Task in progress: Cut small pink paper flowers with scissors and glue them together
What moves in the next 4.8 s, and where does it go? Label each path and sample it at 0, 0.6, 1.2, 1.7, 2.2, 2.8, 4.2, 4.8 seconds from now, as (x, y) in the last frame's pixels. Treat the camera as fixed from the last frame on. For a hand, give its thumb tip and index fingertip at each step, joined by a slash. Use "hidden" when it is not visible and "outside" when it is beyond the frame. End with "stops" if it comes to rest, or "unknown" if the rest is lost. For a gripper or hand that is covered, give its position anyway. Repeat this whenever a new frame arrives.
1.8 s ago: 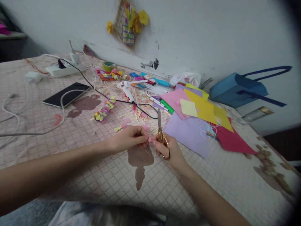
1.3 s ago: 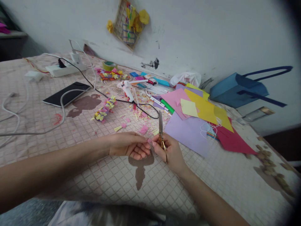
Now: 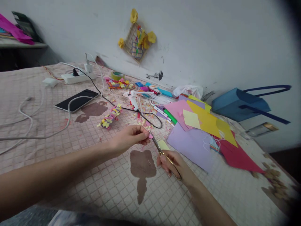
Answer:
gold-handled scissors: (161, 153) (161, 152) (165, 143) (166, 144) (165, 144) (160, 153) stops
small pink paper flower: (150, 136) (149, 136) (153, 145) (156, 154) (154, 157) (148, 131) stops
left hand: (151, 134)/(149, 138) (150, 134)/(148, 138) (153, 154)/(156, 155) (157, 150)/(155, 154) (157, 156)/(154, 160) (149, 129)/(146, 133) stops
right hand: (160, 155)/(159, 166) (159, 156)/(158, 166) (160, 151)/(160, 156) (159, 152)/(158, 156) (157, 154)/(156, 158) (158, 154)/(157, 166) (157, 157)/(161, 168) (157, 158)/(161, 168)

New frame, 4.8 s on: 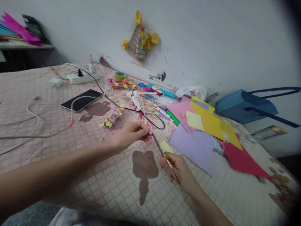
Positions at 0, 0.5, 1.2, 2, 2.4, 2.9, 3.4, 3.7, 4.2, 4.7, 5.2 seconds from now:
gold-handled scissors: (163, 155) (164, 155) (164, 156) (166, 154) (170, 145) (169, 146) (170, 145) (169, 145) (167, 151) (168, 162) (168, 164)
small pink paper flower: (150, 132) (151, 132) (151, 132) (151, 132) (158, 150) (157, 156) (158, 153) (160, 153) (153, 139) (148, 145) (146, 149)
left hand: (151, 130)/(149, 134) (152, 130)/(149, 133) (152, 132)/(149, 134) (152, 131)/(149, 134) (158, 149)/(155, 153) (160, 154)/(157, 159) (158, 155)/(157, 154) (157, 156)/(159, 158) (154, 139)/(151, 140) (149, 144)/(148, 144) (148, 149)/(147, 148)
right hand: (159, 159)/(164, 170) (159, 160)/(165, 171) (161, 159)/(164, 171) (164, 157)/(162, 166) (161, 152)/(159, 153) (161, 153)/(160, 158) (162, 151)/(161, 157) (162, 151)/(164, 157) (169, 150)/(162, 165) (165, 169)/(172, 178) (165, 173)/(180, 176)

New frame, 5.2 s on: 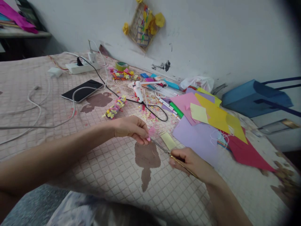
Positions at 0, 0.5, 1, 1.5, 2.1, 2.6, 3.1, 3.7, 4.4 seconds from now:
gold-handled scissors: (171, 155) (170, 157) (169, 158) (168, 159) (170, 153) (169, 149) (168, 148) (169, 146) (162, 132)
small pink paper flower: (149, 139) (147, 142) (146, 144) (145, 146) (146, 143) hidden hidden hidden (153, 137)
left hand: (150, 139)/(149, 138) (149, 143)/(148, 141) (147, 145)/(147, 143) (147, 146)/(146, 144) (147, 144)/(147, 143) (135, 123)/(135, 125) (134, 118)/(136, 119) (140, 119)/(138, 119) (154, 138)/(153, 137)
right hand: (167, 163)/(182, 166) (167, 165)/(182, 167) (167, 167)/(181, 169) (166, 167)/(180, 170) (167, 162)/(171, 164) (163, 152)/(170, 160) (162, 153)/(171, 160) (163, 150)/(168, 157) (155, 140)/(155, 143)

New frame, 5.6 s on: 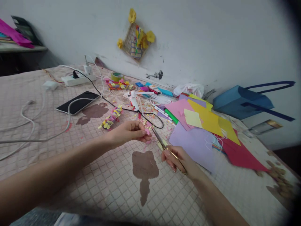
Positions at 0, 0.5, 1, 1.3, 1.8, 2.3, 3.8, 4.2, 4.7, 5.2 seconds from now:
gold-handled scissors: (165, 148) (167, 155) (168, 156) (167, 156) (167, 157) (167, 154) (159, 155) (170, 144) (165, 145) (165, 144)
small pink paper flower: (147, 132) (148, 134) (147, 136) (147, 137) (147, 137) (147, 138) (153, 156) (153, 148) (155, 150) (153, 141)
left hand: (149, 133)/(145, 134) (149, 135)/(145, 135) (147, 138)/(145, 137) (148, 139)/(146, 138) (147, 140)/(145, 139) (147, 140)/(145, 140) (154, 155)/(153, 162) (155, 148)/(152, 151) (157, 149)/(153, 153) (155, 143)/(151, 146)
right hand: (164, 150)/(163, 161) (164, 156)/(167, 167) (164, 160)/(169, 169) (164, 161)/(171, 169) (164, 161)/(173, 170) (164, 160)/(168, 166) (157, 158)/(161, 163) (160, 150)/(159, 151) (156, 152)/(157, 154) (161, 148)/(158, 156)

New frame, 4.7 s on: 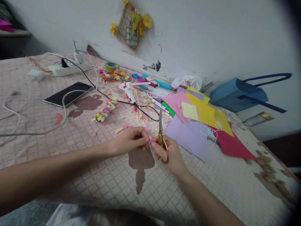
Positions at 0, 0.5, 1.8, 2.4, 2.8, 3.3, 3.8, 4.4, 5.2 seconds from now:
gold-handled scissors: (161, 136) (161, 136) (154, 145) (154, 145) (154, 145) (154, 144) (156, 145) stops
small pink paper flower: (150, 142) (148, 133) (142, 120) (142, 121) (142, 121) (142, 120) (142, 122) (142, 123) (141, 125)
left hand: (153, 140)/(148, 144) (150, 135)/(146, 138) (143, 122)/(139, 125) (143, 122)/(139, 125) (143, 122)/(139, 125) (143, 122)/(140, 125) (144, 122)/(141, 125) (143, 124)/(140, 126) (142, 126)/(140, 127)
right hand: (152, 144)/(153, 145) (157, 140)/(154, 147) (150, 146)/(151, 157) (150, 146)/(152, 157) (150, 146)/(152, 157) (150, 147)/(154, 157) (151, 147)/(158, 158) (152, 150)/(161, 158) (153, 151)/(162, 160)

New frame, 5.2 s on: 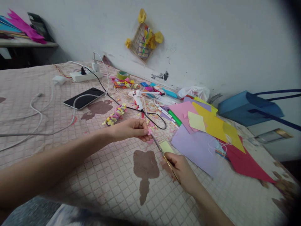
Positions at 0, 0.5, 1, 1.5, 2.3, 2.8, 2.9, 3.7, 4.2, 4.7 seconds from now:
gold-handled scissors: (163, 155) (171, 144) (169, 146) (170, 145) (174, 143) (175, 145) (172, 146) (177, 140) (170, 140) (170, 133)
small pink paper flower: (149, 132) (155, 144) (157, 149) (157, 148) (157, 154) (156, 152) (156, 150) (153, 142) stops
left hand: (150, 133)/(148, 134) (156, 145)/(153, 147) (158, 150)/(155, 153) (158, 150)/(155, 151) (159, 155)/(155, 156) (159, 151)/(154, 155) (159, 150)/(153, 153) (155, 140)/(151, 147) stops
right hand: (159, 160)/(168, 171) (161, 152)/(159, 150) (159, 153)/(158, 153) (160, 153)/(160, 156) (168, 144)/(170, 149) (167, 146)/(167, 151) (166, 149)/(169, 153) (174, 148)/(174, 146) (177, 143)/(175, 142) (157, 141)/(156, 146)

